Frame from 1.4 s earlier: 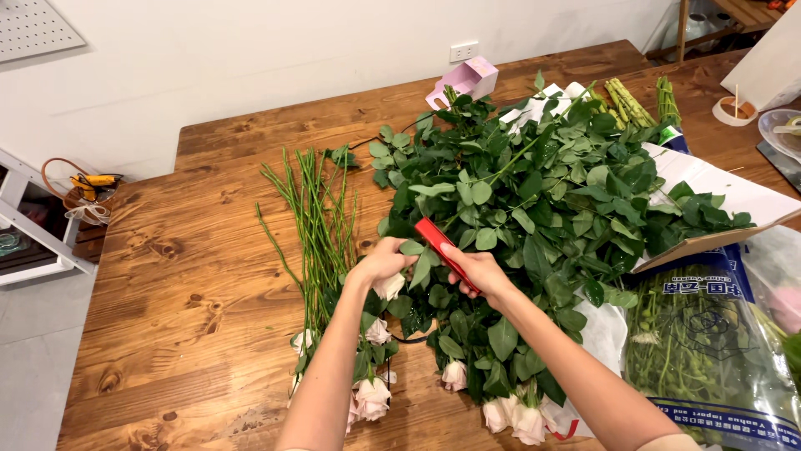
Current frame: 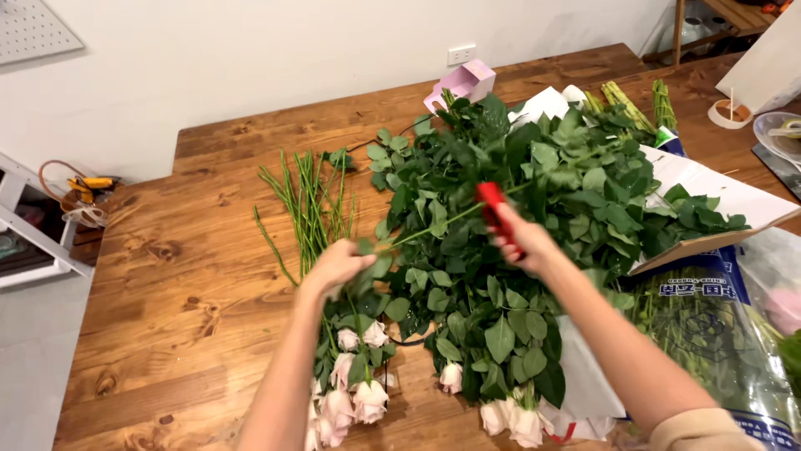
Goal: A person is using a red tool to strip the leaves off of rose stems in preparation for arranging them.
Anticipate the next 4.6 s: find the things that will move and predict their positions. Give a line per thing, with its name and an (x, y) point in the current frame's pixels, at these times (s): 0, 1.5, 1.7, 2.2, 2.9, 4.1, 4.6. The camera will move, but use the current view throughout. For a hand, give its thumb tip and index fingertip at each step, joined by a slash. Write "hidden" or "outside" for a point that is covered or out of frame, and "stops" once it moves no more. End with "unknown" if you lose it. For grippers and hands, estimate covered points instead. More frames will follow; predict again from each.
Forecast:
red stem stripper tool: (498, 218) (539, 204) (519, 211) (608, 199) (460, 233) (483, 241) (499, 215)
pale pink rose: (425, 233) (404, 229) (412, 227) (326, 239) (326, 256) (339, 262) (339, 262)
pale pink rose: (451, 286) (451, 286) (451, 286) (451, 286) (451, 286) (444, 282) (449, 239)
left hand: (376, 265)/(366, 271) (360, 246)/(358, 256) (371, 245)/(369, 255) (305, 259)/(303, 271) (323, 258)/(322, 262) (444, 310)/(438, 319) (455, 267)/(440, 269)
right hand: (498, 199)/(490, 231) (539, 181)/(532, 213) (518, 189)/(509, 221) (626, 185)/(588, 207) (467, 215)/(448, 258) (485, 223)/(467, 264) (511, 197)/(451, 224)

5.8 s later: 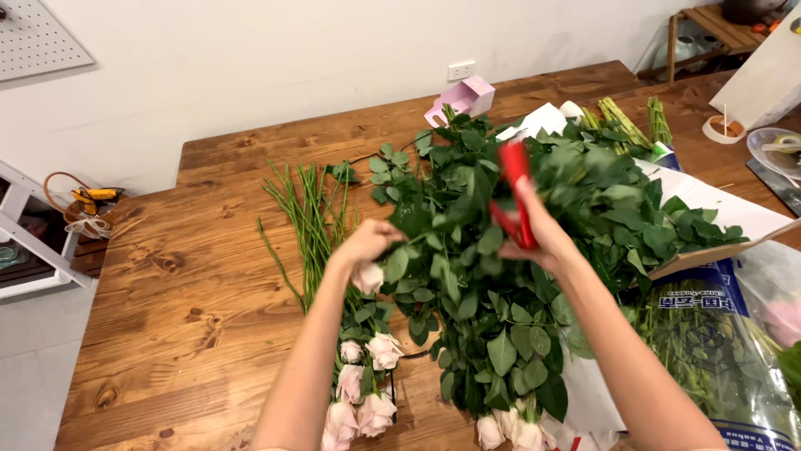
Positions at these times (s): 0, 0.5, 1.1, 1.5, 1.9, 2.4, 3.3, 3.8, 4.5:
red stem stripper tool: (514, 194) (449, 257) (457, 270) (438, 289) (450, 273) (485, 240) (493, 237) (514, 222) (550, 225)
pale pink rose: (461, 220) (476, 233) (473, 234) (466, 239) (468, 242) (457, 238) (447, 237) (412, 236) (408, 233)
left hand: (403, 245)/(409, 245) (411, 261)/(412, 263) (407, 271)/(411, 269) (419, 270)/(420, 268) (423, 274)/(423, 275) (411, 265)/(410, 272) (424, 253)/(423, 255) (387, 253)/(389, 256) (376, 258)/(378, 264)
right hand: (519, 161)/(491, 206) (446, 248)/(445, 281) (453, 264)/(461, 299) (437, 285)/(437, 305) (447, 268)/(449, 281) (481, 229)/(479, 254) (489, 223)/(486, 248) (513, 217)/(520, 239) (545, 207)/(549, 237)

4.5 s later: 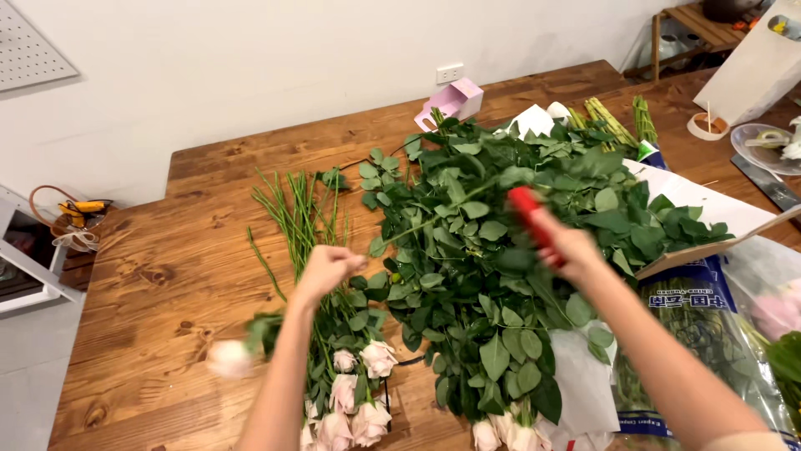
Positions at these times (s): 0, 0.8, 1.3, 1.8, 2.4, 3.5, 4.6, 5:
red stem stripper tool: (536, 225) (480, 265) (492, 253) (490, 248) (490, 252) (496, 240) (554, 125) (540, 139)
pale pink rose: (394, 238) (315, 292) (320, 291) (320, 291) (320, 291) hidden hidden hidden
pale pink rose: hidden hidden (462, 312) (460, 305) (460, 303) (457, 261) (546, 209) (553, 223)
pale pink rose: hidden hidden hidden hidden hidden (417, 284) (423, 259) (425, 287)
left hand: (364, 264)/(367, 269) (311, 276)/(309, 273) (455, 313)/(457, 309) (457, 290)/(453, 292) (462, 284)/(455, 287) (452, 233)/(444, 238) (428, 171)/(425, 177) (425, 239)/(413, 237)
right hand: (530, 207)/(535, 238) (478, 260)/(490, 276) (488, 246)/(497, 273) (485, 242)/(491, 273) (486, 242)/(491, 274) (524, 224)/(476, 254) (588, 147)/(488, 172) (597, 146)/(496, 170)

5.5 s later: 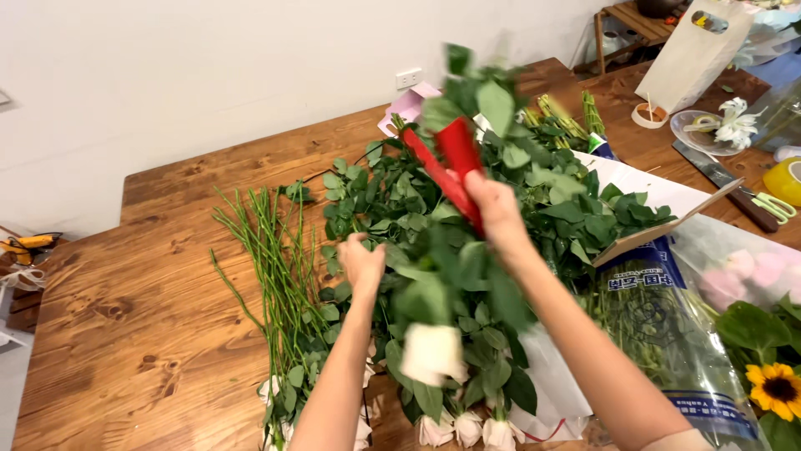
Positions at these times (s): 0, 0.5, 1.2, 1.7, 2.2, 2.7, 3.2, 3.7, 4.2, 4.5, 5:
red stem stripper tool: (453, 169) (434, 230) (416, 267) (417, 275) (419, 275) (406, 258) (406, 280) (400, 285) (403, 265) (391, 279) (477, 247)
pale pink rose: (461, 213) (438, 235) (422, 230) (424, 233) (422, 227) (422, 228) (425, 232) (421, 240) (430, 234) (426, 234) (401, 255)
left hand: (385, 248)/(366, 239) (391, 269)/(395, 268) (367, 273)/(368, 263) (359, 268)/(364, 268) (368, 270)/(370, 272) (358, 288)/(359, 273) (366, 287)/(359, 275) (385, 288)/(376, 283) (377, 275)/(380, 286) (384, 277)/(383, 284) (333, 300)/(340, 307)
right hand: (462, 168)/(456, 199) (433, 221)/(426, 244) (413, 260)/(412, 289) (415, 265)/(414, 289) (422, 263)/(411, 293) (418, 248)/(399, 280) (405, 276)/(413, 297) (393, 276)/(399, 302) (403, 260)/(415, 283) (386, 268)/(390, 296) (473, 224)/(464, 249)

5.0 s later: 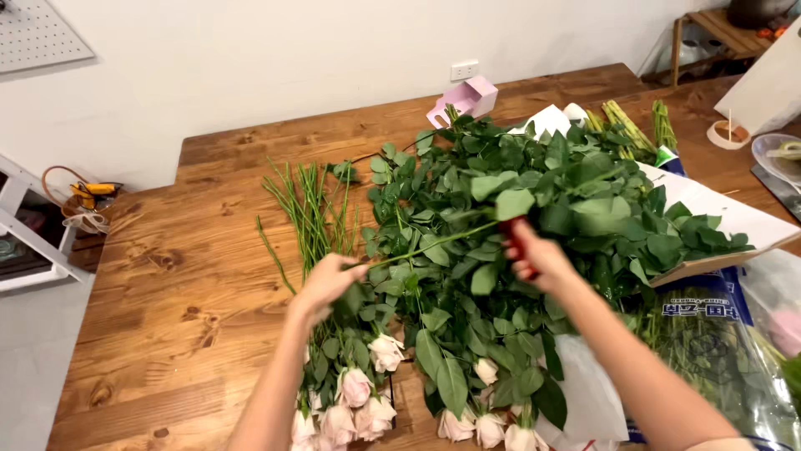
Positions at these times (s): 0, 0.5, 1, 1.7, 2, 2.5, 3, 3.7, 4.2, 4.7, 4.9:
red stem stripper tool: (518, 244) (487, 232) (482, 234) (531, 218) (577, 212) (493, 240) (516, 253) (515, 257) (484, 243) (500, 244) (504, 240)
pale pink rose: (441, 242) (441, 236) (435, 235) (413, 233) (339, 229) (321, 236) (326, 260) (309, 251) stops
pale pink rose: (424, 312) (424, 312) (424, 312) (424, 312) (424, 312) (424, 312) (424, 312) (421, 303) (453, 235) (470, 229) (477, 233)
left hand: (368, 277)/(374, 285) (426, 254)/(421, 251) (434, 245)/(419, 214) (390, 255)/(388, 253) (316, 245)/(315, 252) (328, 213)/(328, 215) (332, 254)/(313, 246) (429, 304)/(423, 307) (445, 231)/(447, 235) (459, 248)/(470, 237) (435, 243)/(435, 233)
right hand: (518, 220)/(504, 244) (487, 215)/(477, 241) (473, 215)/(471, 245) (525, 201)/(515, 232) (584, 188)/(557, 215) (496, 223)/(482, 257) (523, 239)/(503, 266) (523, 244)/(502, 270) (511, 231)/(455, 249) (530, 238)/(463, 240) (532, 240)/(471, 239)

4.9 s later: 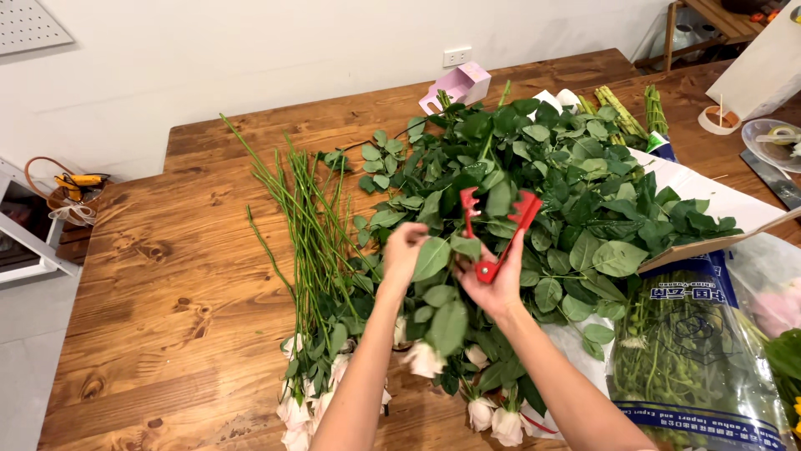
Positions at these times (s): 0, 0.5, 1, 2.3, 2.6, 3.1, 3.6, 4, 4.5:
red stem stripper tool: (497, 233) (534, 197) (510, 221) (465, 227) (438, 246) (525, 212) (450, 252) (492, 219) (488, 231)
pale pink rose: (468, 225) (495, 197) (450, 206) (446, 217) (447, 207) (438, 233) (443, 226) (430, 239) (425, 241)
left hand: (428, 236)/(429, 226) (456, 264)/(464, 262) (417, 243)/(421, 242) (418, 249)/(419, 254) (414, 250)/(414, 256) (376, 266)/(380, 268) (398, 264)/(401, 266) (413, 260)/(413, 262) (400, 262)/(402, 265)
right hand: (525, 233)/(465, 232) (570, 200)/(506, 195) (536, 202)/(476, 225) (463, 225)/(460, 242) (438, 236)/(438, 260) (524, 192)/(516, 223) (444, 235)/(445, 263) (497, 201)/(484, 229) (481, 217)/(485, 243)

